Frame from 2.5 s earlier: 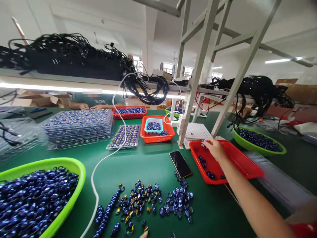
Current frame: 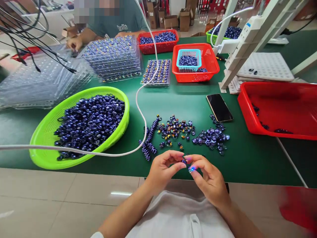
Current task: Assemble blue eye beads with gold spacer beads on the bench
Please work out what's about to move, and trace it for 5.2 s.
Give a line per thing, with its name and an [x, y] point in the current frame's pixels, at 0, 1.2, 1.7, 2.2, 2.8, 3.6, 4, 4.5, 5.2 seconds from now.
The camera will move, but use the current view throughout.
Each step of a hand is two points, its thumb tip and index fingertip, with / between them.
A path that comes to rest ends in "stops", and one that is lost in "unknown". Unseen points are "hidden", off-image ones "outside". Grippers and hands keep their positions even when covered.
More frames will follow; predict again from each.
blue oval ring shell: [183, 160] [190, 165] [189, 164] [191, 166] [191, 167] [188, 161] [188, 161] [191, 161] [193, 160]
blue eye bead with gold spacer: [191, 169] [194, 165] [198, 166] [194, 166] [193, 167] [189, 163] [189, 166] [193, 165] [194, 164]
left hand: [186, 165]/[183, 157] [191, 170]/[191, 162] [189, 169]/[192, 161] [189, 169]/[196, 163] [189, 169]/[198, 164] [190, 162]/[189, 159] [190, 162]/[188, 161] [194, 163]/[193, 161] [193, 162]/[194, 159]
right hand: [194, 171]/[192, 172] [197, 165]/[197, 168] [201, 164]/[200, 167] [197, 165]/[198, 171] [195, 165]/[198, 171] [190, 164]/[192, 165] [193, 167]/[193, 164] [197, 168]/[195, 168] [198, 169]/[196, 168]

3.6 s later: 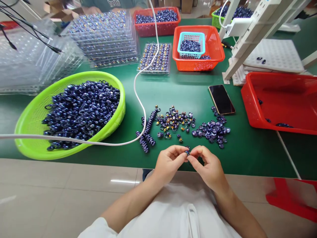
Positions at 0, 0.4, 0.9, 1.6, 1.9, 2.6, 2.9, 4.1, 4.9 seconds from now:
blue oval ring shell: [187, 153] [187, 153] [190, 153] [192, 152] [192, 155] [191, 158] [191, 158] [189, 152] [191, 156]
blue eye bead with gold spacer: [188, 155] [188, 158] [192, 157] [193, 156] [192, 159] [191, 160] [192, 159] [190, 156] [194, 163]
right hand: [189, 156]/[191, 157] [192, 159]/[191, 156] [195, 160]/[194, 160] [196, 161]/[195, 160] [200, 163]/[194, 155] [195, 161]/[191, 161] [197, 159]/[195, 161] [191, 167]/[195, 156] [198, 167]/[195, 161]

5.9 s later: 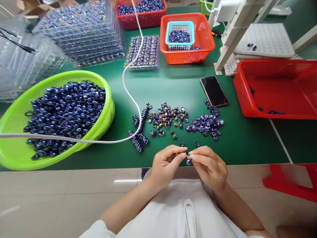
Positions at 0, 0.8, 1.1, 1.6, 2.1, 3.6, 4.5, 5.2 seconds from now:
blue oval ring shell: [187, 154] [187, 154] [189, 154] [188, 156] [189, 154] [182, 148] stops
blue eye bead with gold spacer: [189, 161] [188, 160] [188, 159] [187, 161] [188, 159] [180, 150] [180, 153] [180, 155]
left hand: [185, 155]/[188, 151] [184, 156]/[188, 152] [186, 156]/[189, 153] [186, 157]/[191, 156] [186, 155]/[188, 153] [183, 147]/[182, 144] [182, 150]/[181, 146] [181, 150]/[182, 147]
right hand: [193, 159]/[191, 159] [192, 158]/[189, 157] [192, 154]/[190, 152] [192, 155]/[190, 157] [199, 151]/[195, 151] [191, 156]/[185, 154] [187, 154]/[186, 152] [186, 153]/[183, 150]

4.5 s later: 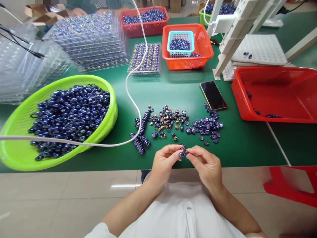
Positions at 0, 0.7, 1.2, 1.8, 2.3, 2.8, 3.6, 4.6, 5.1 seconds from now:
blue oval ring shell: [183, 151] [183, 151] [186, 152] [188, 155] [185, 154] [186, 157] [183, 160] [150, 155] hidden
blue eye bead with gold spacer: [181, 155] [182, 156] [189, 158] [188, 161] [184, 158] [187, 157] [184, 161] [150, 156] hidden
left hand: [183, 151]/[182, 148] [182, 152]/[183, 149] [185, 157]/[187, 152] [183, 158]/[189, 154] [185, 152]/[184, 152] [192, 166]/[189, 146] [189, 165]/[189, 157] [151, 158]/[148, 145] [93, 119]/[81, 108]
right hand: [188, 156]/[187, 154] [187, 154]/[184, 152] [188, 154]/[186, 148] [188, 156]/[184, 151] [190, 156]/[185, 150] [188, 159]/[183, 155] [185, 163]/[183, 162] [182, 157]/[175, 147] [177, 137]/[172, 135]

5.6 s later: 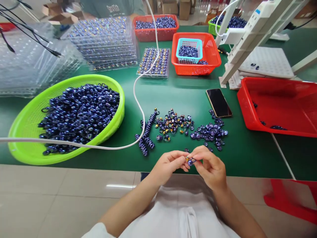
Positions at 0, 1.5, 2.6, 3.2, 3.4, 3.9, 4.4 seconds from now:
blue eye bead with gold spacer: [190, 161] [185, 161] [190, 163] [190, 164] [197, 159] [193, 159] [189, 166]
blue oval ring shell: hidden hidden [162, 142] [185, 155] [188, 157] [188, 160] [188, 163]
left hand: [187, 158]/[191, 157] [188, 166]/[183, 162] [160, 143]/[167, 143] [188, 158]/[191, 151] [189, 161]/[192, 154] [190, 164]/[192, 157] [190, 166]/[190, 159]
right hand: [195, 161]/[195, 160] [190, 164]/[186, 162] [194, 163]/[193, 166] [195, 166]/[192, 166] [200, 160]/[198, 162] [196, 159]/[195, 161] [194, 168]/[193, 170]

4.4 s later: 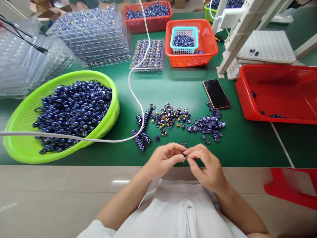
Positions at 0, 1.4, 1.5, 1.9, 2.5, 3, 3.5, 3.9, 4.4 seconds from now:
blue eye bead with gold spacer: [185, 158] [186, 156] [186, 155] [186, 151] [186, 152] [185, 153] [186, 152] stops
blue oval ring shell: [184, 155] [184, 156] [184, 155] [185, 151] [183, 148] [185, 150] stops
left hand: [186, 158]/[187, 152] [185, 157]/[185, 157] [185, 156]/[185, 157] [187, 155]/[187, 151] [184, 149]/[183, 147] [188, 151]/[187, 149] [188, 152]/[187, 149] [187, 152]/[189, 149] [188, 155]/[191, 150]
right hand: [190, 160]/[189, 162] [188, 154]/[190, 159] [187, 154]/[190, 158] [187, 150]/[190, 153] [192, 153]/[191, 149] [189, 155]/[185, 153] [191, 155]/[188, 154] [192, 153]/[190, 155] [190, 151]/[191, 153]

